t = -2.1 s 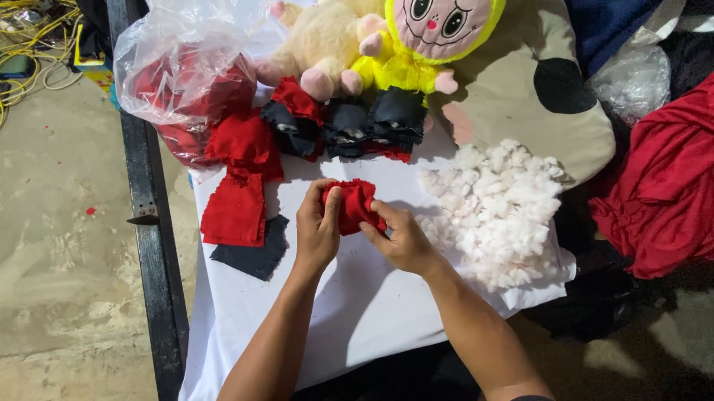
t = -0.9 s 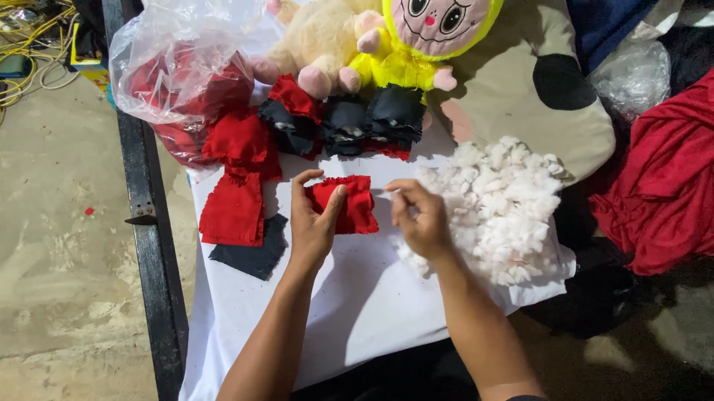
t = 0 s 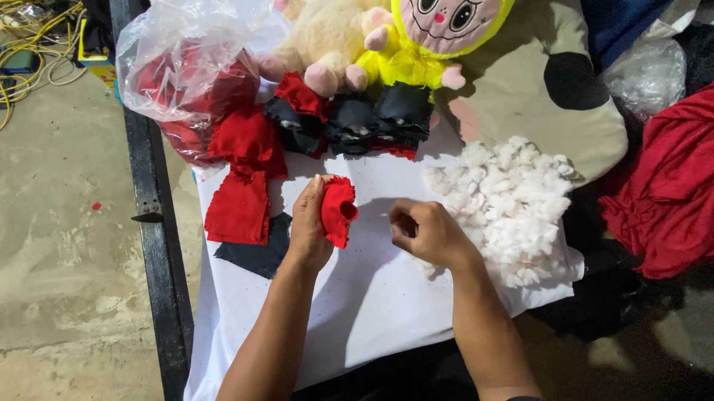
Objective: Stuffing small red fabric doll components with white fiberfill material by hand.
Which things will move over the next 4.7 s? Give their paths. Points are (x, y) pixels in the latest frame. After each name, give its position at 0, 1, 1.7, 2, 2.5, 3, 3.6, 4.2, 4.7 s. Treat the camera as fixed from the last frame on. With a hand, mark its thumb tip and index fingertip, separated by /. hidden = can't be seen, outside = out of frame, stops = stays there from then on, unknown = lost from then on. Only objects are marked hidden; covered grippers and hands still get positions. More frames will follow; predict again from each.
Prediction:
small red fabric pouch: (337, 209) (354, 212) (356, 213) (356, 213) (354, 212) (351, 210) (355, 211) stops
left hand: (317, 177)/(340, 178) (334, 183)/(348, 189) (335, 184)/(347, 187) (335, 184)/(347, 186) (331, 182)/(345, 187) (328, 182)/(341, 187) (331, 182)/(346, 185) (340, 187)/(354, 187) (354, 192)/(361, 184)
right hand: (390, 228)/(395, 230) (384, 215)/(388, 211) (381, 218)/(373, 215) (379, 214)/(381, 205) (374, 230)/(372, 219) (374, 232)/(371, 221) (387, 223)/(373, 217) (380, 240)/(386, 245) (381, 241)/(387, 252)

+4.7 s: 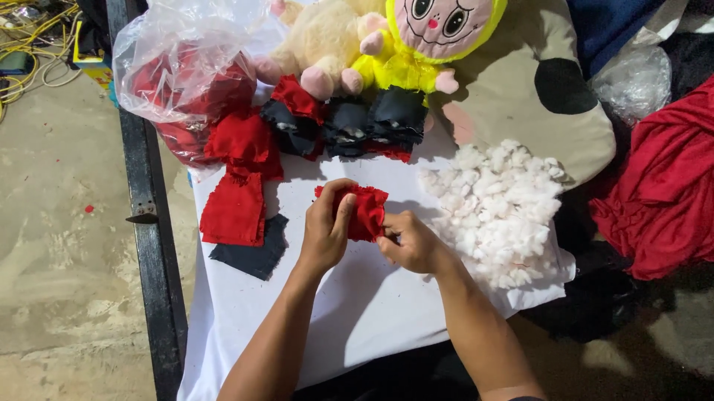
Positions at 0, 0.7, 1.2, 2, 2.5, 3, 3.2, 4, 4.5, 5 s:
white fiberfill tuft: hidden hidden hidden (401, 207) (383, 219) (383, 217) (383, 221) (383, 215) (373, 209) (369, 209)
left hand: (349, 192)/(356, 184) (362, 198)/(363, 185) (337, 185)/(353, 181) (340, 186)/(356, 182) (345, 187)/(353, 180) (349, 190)/(355, 182) (345, 188)/(353, 183) (341, 186)/(351, 185) (335, 185)/(344, 183) (330, 184)/(340, 183)
right hand: (376, 241)/(382, 251) (399, 207)/(380, 228) (386, 262)/(407, 252) (406, 198)/(398, 198) (385, 223)/(389, 209) (386, 217)/(391, 212) (392, 215)/(388, 212) (379, 219)/(384, 211) (383, 221)/(371, 214) (396, 225)/(375, 215)

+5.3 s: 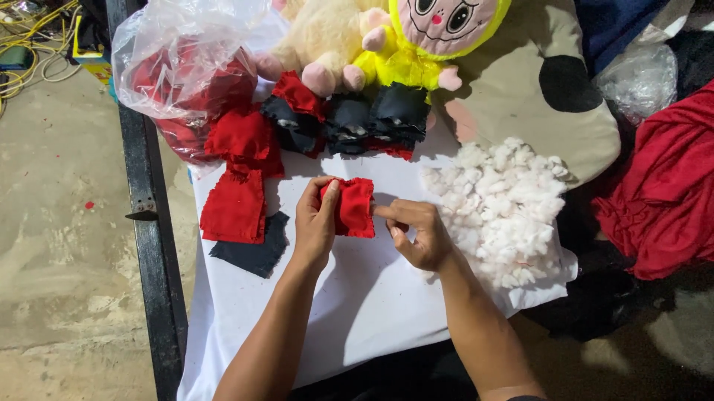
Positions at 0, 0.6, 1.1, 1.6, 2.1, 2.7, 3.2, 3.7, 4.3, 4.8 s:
left hand: (332, 182)/(341, 182) (342, 184)/(345, 179) (335, 182)/(339, 177) (329, 180)/(337, 178) (339, 185)/(342, 177) (349, 190)/(349, 179) (352, 191)/(349, 178) (345, 188)/(342, 176) (339, 185)/(333, 174) (337, 185)/(342, 181)
right hand: (391, 229)/(370, 216) (377, 236)/(371, 232) (379, 233)/(363, 217) (389, 220)/(373, 205) (379, 228)/(367, 220) (376, 230)/(376, 232) (371, 233)/(379, 242) (367, 236)/(353, 217) (371, 227)/(363, 218) (402, 219)/(389, 219)

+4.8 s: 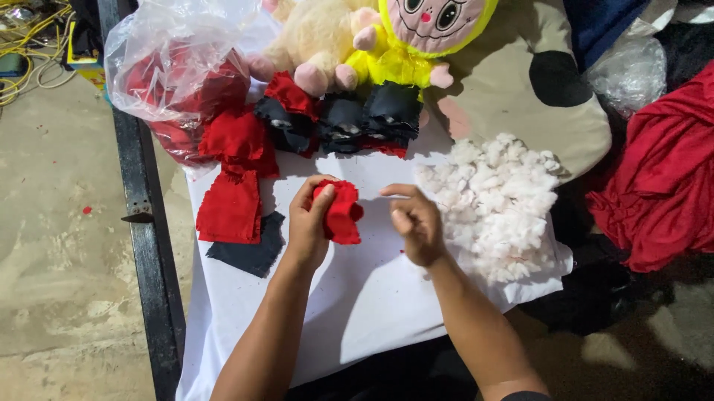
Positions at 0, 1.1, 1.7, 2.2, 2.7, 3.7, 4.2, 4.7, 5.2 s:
right hand: (396, 216)/(384, 216) (411, 256)/(396, 226) (413, 257)/(418, 242) (425, 233)/(416, 231) (374, 191)/(375, 188) (354, 209)/(350, 201) (360, 198)/(364, 188) (349, 212)/(345, 197) (344, 210)/(346, 206)

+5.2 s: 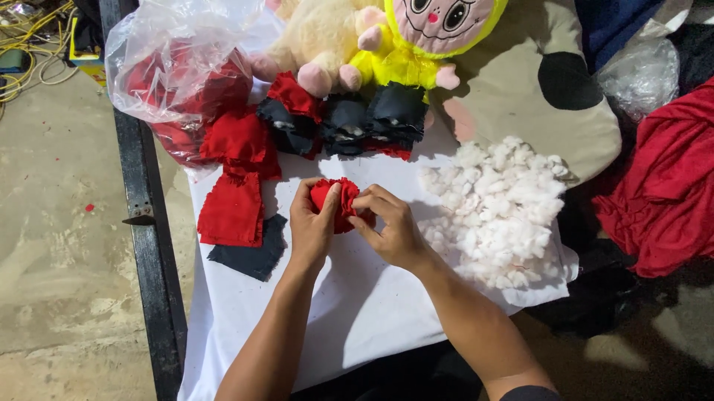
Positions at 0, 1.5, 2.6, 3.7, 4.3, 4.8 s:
left hand: (335, 185)/(331, 184) (326, 182)/(335, 189) (348, 192)/(328, 179) (353, 197)/(345, 167) (352, 197)/(349, 177) (340, 192)/(329, 166)
right hand: (347, 215)/(349, 211) (339, 227)/(356, 223) (359, 213)/(362, 225) (371, 209)/(357, 202) (356, 222)/(363, 215) (366, 220)/(369, 230)

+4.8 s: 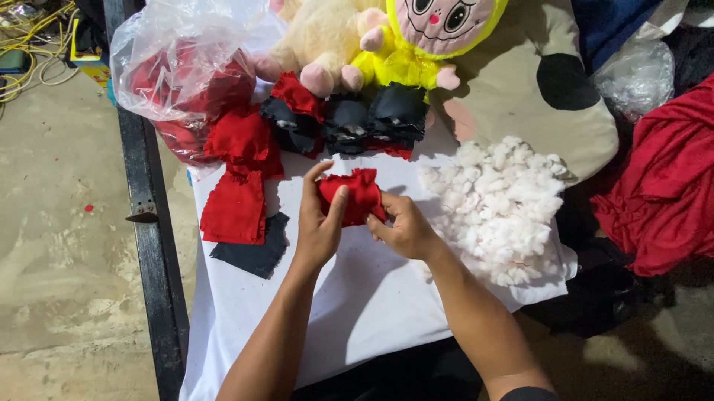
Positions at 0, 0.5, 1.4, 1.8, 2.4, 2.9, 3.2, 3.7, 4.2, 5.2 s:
small red fabric pouch: (350, 197) (351, 197) (322, 222) (328, 222) (323, 209) (350, 198) (351, 195) (350, 193) (347, 193) (340, 189)
white fiberfill tuft: hidden hidden hidden hidden hidden hidden hidden (429, 242) (407, 186) (381, 187)
left hand: (342, 189)/(331, 163) (350, 195)/(327, 164) (313, 194)/(333, 171) (319, 192)/(334, 175) (309, 177)/(330, 170) (357, 202)/(330, 162) (351, 186)/(350, 180) (341, 180)/(352, 178) (365, 199)/(346, 184) (347, 187)/(331, 174)
right hand: (367, 217)/(371, 227) (368, 213)/(393, 174) (382, 202)/(377, 206) (404, 250)/(409, 234) (421, 263)/(422, 244) (434, 269)/(431, 261) (425, 261)/(421, 254) (421, 250)/(423, 244) (406, 185)/(400, 181) (379, 191)/(390, 184)

